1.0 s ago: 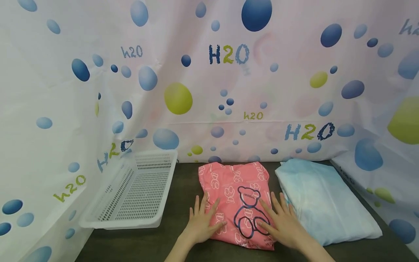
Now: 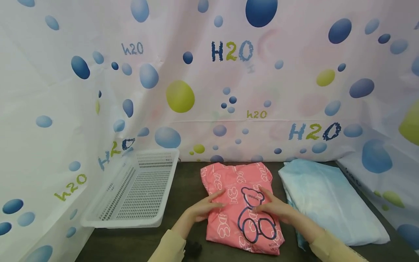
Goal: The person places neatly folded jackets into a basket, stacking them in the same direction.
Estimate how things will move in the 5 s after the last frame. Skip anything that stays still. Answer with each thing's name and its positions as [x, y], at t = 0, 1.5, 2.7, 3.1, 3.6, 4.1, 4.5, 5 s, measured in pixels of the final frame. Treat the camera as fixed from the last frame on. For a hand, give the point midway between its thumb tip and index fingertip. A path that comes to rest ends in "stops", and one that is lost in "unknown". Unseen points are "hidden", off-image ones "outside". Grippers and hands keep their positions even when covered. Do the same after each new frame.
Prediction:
pink bear-print folded jacket: [241, 204] [227, 198] [138, 179] [135, 182] [138, 186] stops
left hand: [225, 198] [209, 193] [123, 167] [121, 172] [127, 184] [126, 179] [144, 173] [174, 180]
right hand: [256, 199] [246, 185] [156, 164] [153, 170] [149, 179] [160, 178] [168, 178] [196, 185]

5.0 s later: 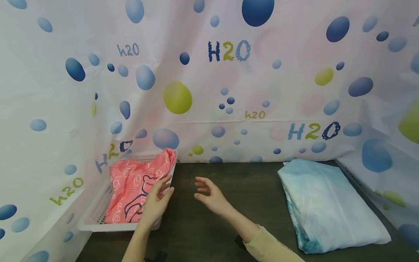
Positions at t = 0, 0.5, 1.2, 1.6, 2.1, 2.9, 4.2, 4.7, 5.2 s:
light blue and white folded jacket: [327, 205] [327, 205] [327, 205] [327, 205] [326, 205] [327, 208] [317, 199] [293, 191] [259, 186]
left hand: [172, 183] [216, 193] [274, 202] [296, 202] [304, 201] [309, 209] [295, 195] [270, 188] [237, 186]
right hand: [194, 186] [243, 191] [328, 195] [364, 201] [347, 201] [342, 208] [334, 193] [312, 185] [279, 180]

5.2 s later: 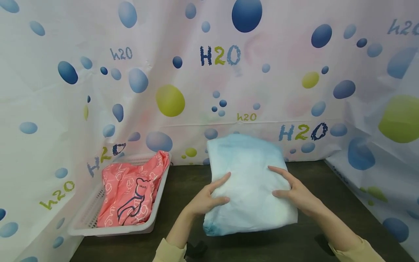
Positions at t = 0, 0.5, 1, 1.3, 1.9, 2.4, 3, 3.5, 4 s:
light blue and white folded jacket: [249, 184] [204, 179] [161, 169] [133, 162] [127, 182] [127, 188] [128, 186] [131, 188] [132, 191]
left hand: [229, 186] [184, 180] [141, 170] [114, 164] [107, 180] [105, 191] [126, 186] [129, 196] [133, 204]
right hand: [270, 179] [227, 171] [184, 161] [156, 159] [145, 174] [142, 185] [133, 188] [131, 201] [132, 211]

